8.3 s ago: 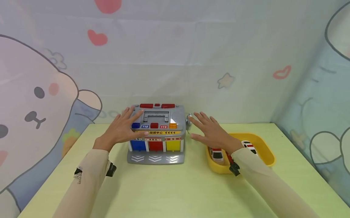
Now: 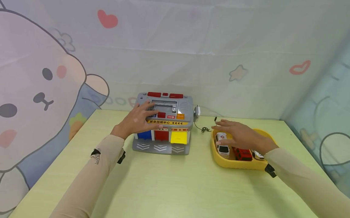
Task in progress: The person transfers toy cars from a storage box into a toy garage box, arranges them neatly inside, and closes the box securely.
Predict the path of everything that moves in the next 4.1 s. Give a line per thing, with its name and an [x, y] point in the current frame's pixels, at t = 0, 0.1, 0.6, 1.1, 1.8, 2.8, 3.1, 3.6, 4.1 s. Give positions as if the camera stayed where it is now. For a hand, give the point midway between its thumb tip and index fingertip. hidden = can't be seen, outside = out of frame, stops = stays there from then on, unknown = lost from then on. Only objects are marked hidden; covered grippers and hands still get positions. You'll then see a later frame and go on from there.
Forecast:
right hand: [210, 134] [211, 136] [212, 143] [212, 145] [212, 147] [211, 148] [211, 148] [211, 147] [213, 145]

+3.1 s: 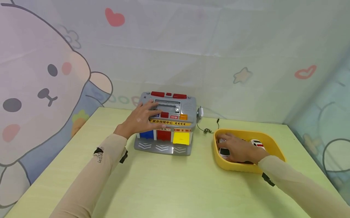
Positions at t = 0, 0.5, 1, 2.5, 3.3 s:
white toy ambulance: [224, 149] [225, 147] [226, 144] [215, 152] [203, 160]
right hand: [213, 150] [214, 149] [215, 147] [208, 153] [196, 163]

